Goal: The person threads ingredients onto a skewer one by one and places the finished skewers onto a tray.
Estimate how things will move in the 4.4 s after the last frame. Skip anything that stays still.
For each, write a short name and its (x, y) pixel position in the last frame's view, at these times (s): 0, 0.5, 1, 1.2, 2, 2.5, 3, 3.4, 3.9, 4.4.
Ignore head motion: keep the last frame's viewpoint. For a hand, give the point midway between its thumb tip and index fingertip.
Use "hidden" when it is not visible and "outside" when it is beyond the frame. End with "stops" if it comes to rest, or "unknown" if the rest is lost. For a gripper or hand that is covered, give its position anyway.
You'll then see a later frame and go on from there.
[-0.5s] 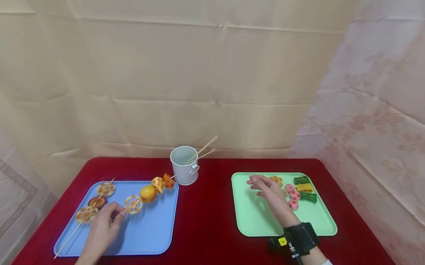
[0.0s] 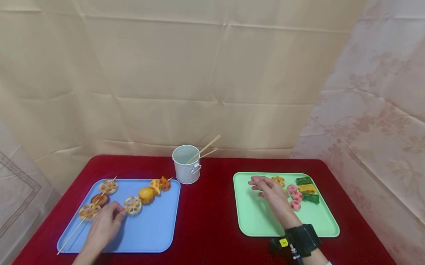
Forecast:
skewer loaded with lotus root and yellow pieces: (147, 195) (146, 197) (129, 198) (120, 202) (117, 204) (115, 203) (115, 204) (117, 207) (117, 203) hidden
orange-brown meat piece: (165, 183) (164, 184) (144, 179) (134, 183) (131, 185) (130, 184) (129, 183) (130, 181) (131, 181) hidden
left hand: (125, 213) (125, 217) (113, 223) (104, 230) (99, 234) (101, 234) (102, 225) (129, 183) (133, 181) unknown

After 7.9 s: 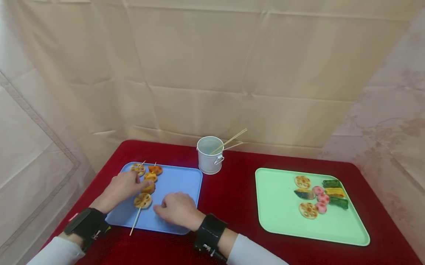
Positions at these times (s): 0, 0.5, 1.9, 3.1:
skewer loaded with lotus root and yellow pieces: (148, 188) (148, 187) (138, 186) (138, 186)
left hand: (144, 188) (138, 214) (180, 169) unknown
right hand: (161, 214) (210, 196) (236, 193) unknown

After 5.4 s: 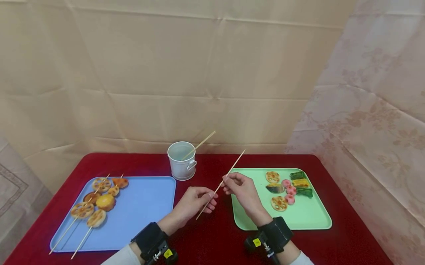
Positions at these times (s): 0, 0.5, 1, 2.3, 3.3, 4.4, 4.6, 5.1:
bamboo skewer: (220, 185) (214, 184) (207, 183) (201, 180) (205, 182) (209, 188) stops
lotus root slice: (272, 177) (272, 177) (272, 177) (268, 176) (251, 167) (242, 170) (237, 173) (234, 173)
left hand: (216, 196) (204, 195) (196, 192) (190, 189) (192, 192) (197, 197) stops
right hand: (224, 179) (249, 172) (268, 169) (271, 175) (255, 165) (247, 169) (244, 171) (240, 172)

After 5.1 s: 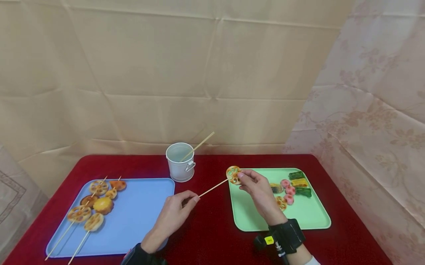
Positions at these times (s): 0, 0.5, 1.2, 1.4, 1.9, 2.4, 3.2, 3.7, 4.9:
bamboo skewer: (211, 190) (212, 183) (212, 185) (213, 186) (212, 187) (211, 188) (212, 188) (210, 185) (200, 183)
lotus root slice: (234, 174) (234, 168) (231, 172) (228, 175) (221, 180) (220, 183) (214, 187) (210, 185) (200, 183)
left hand: (199, 199) (205, 191) (203, 193) (204, 194) (205, 194) (206, 195) (206, 195) (202, 192) (192, 191)
right hand: (239, 173) (240, 166) (236, 172) (231, 175) (223, 180) (221, 181) (219, 185) (248, 175) (271, 188)

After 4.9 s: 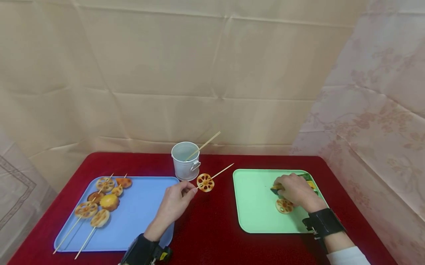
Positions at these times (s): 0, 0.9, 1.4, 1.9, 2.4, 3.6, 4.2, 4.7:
bamboo skewer: (205, 183) (204, 181) (209, 184) (212, 187) (212, 187) (213, 188) stops
lotus root slice: (205, 183) (204, 181) (209, 184) (211, 187) (211, 187) (212, 189) stops
green and yellow pumpkin wedge: (278, 189) (267, 180) (251, 170) (246, 168) (245, 167) (237, 172) (225, 181) (224, 183)
left hand: (197, 190) (197, 189) (201, 192) (203, 194) (203, 195) stops
right hand: (277, 189) (265, 180) (252, 168) (248, 164) (248, 164) (240, 171) (228, 178) (226, 179)

